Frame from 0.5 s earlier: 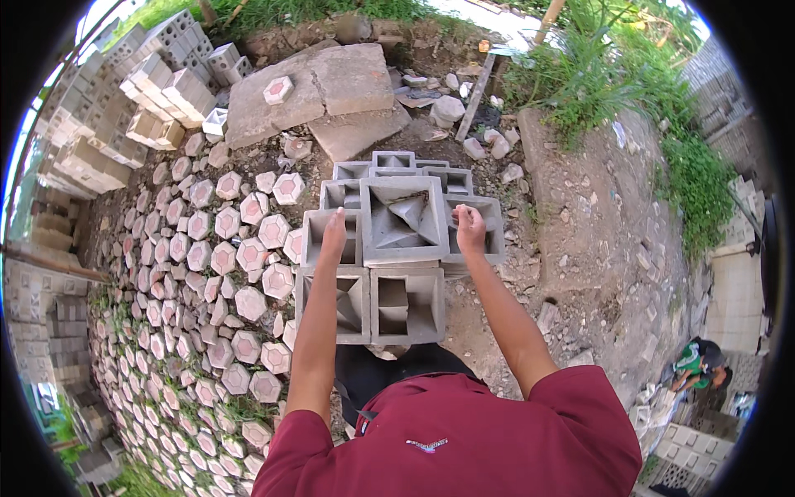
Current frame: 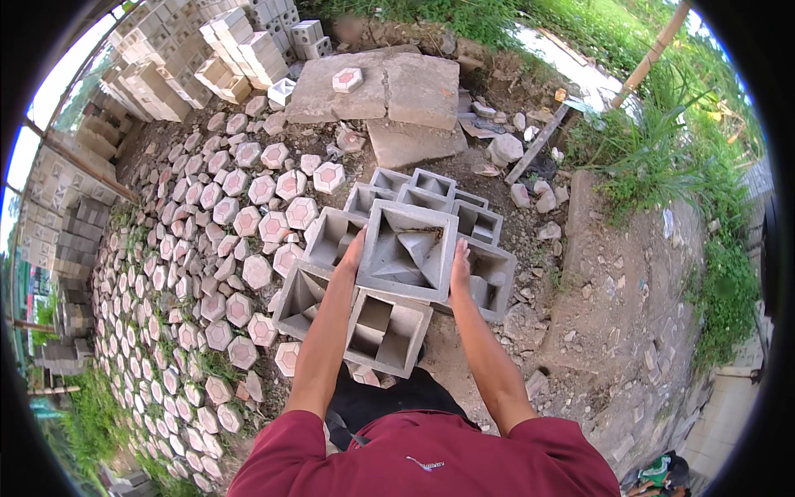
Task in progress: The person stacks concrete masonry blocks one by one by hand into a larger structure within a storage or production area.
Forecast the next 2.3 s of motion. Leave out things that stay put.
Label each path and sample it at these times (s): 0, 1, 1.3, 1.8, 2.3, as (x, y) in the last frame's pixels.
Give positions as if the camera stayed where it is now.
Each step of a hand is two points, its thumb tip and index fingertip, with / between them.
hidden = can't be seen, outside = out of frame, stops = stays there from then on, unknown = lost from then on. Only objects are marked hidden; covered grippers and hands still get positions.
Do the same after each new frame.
square gray concrete breeze block with star pattern: (407, 250) (277, 370) (199, 375) (141, 374) (107, 335)
left hand: (363, 226)/(380, 229) (239, 390)/(256, 380) (176, 404)/(191, 387) (133, 405)/(141, 388) (106, 368)/(113, 357)
right hand: (454, 242)/(450, 241) (283, 316)/(285, 323) (189, 322)/(198, 328) (120, 329)/(131, 334) (88, 299)/(96, 303)

